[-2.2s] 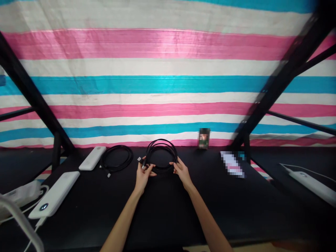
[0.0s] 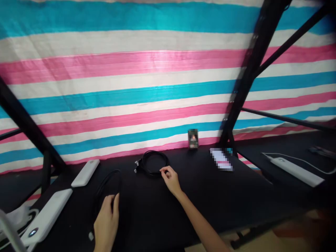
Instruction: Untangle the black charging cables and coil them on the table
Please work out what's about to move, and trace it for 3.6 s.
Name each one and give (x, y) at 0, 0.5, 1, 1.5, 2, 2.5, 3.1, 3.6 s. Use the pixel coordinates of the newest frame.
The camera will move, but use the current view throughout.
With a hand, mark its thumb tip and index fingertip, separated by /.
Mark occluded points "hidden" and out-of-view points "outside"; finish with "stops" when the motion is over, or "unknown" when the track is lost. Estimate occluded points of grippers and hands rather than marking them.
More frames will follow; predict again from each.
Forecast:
black charging cable: (107, 196) (113, 197) (120, 197) outside outside outside (127, 185) (111, 193)
right hand: (162, 171)/(161, 171) (152, 184)/(146, 182) (148, 191)/(150, 198) (195, 200)/(190, 201) (290, 217)/(298, 219) (250, 208)/(246, 198) (163, 173)/(163, 172) (135, 190)/(139, 172)

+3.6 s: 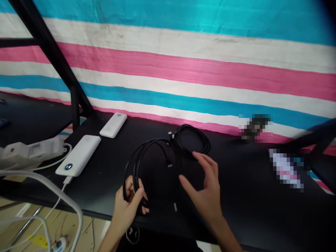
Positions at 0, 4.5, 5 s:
black charging cable: (150, 168) outside outside
left hand: (144, 185)/(142, 188) outside outside
right hand: (181, 175)/(190, 154) outside unknown

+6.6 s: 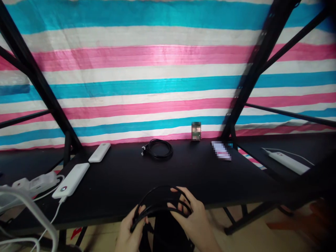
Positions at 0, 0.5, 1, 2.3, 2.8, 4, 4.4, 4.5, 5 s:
black charging cable: (161, 206) (164, 236) (167, 232) (180, 201) (173, 188) (168, 236) (159, 199) (157, 195) (160, 146)
left hand: (148, 213)/(146, 208) (147, 204)/(150, 210) (152, 211)/(151, 203) (160, 213)/(164, 193) (151, 207)/(152, 195) outside/(149, 249) (144, 195)/(138, 212) (143, 190)/(138, 206) (149, 144)/(149, 147)

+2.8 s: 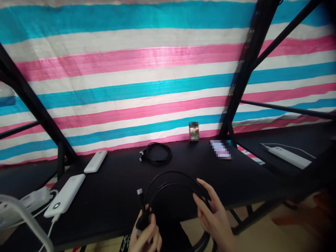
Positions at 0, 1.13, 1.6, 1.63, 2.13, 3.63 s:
black charging cable: (173, 196) outside (160, 210) (157, 205) (158, 150) (158, 150)
left hand: (151, 221)/(152, 206) outside (142, 208)/(137, 227) (141, 202)/(137, 221) (146, 149)/(147, 152) (140, 160)/(138, 158)
right hand: (194, 192)/(196, 180) (183, 233)/(176, 233) (173, 199)/(169, 195) (173, 196)/(169, 193) (167, 152)/(167, 151) (174, 154)/(172, 151)

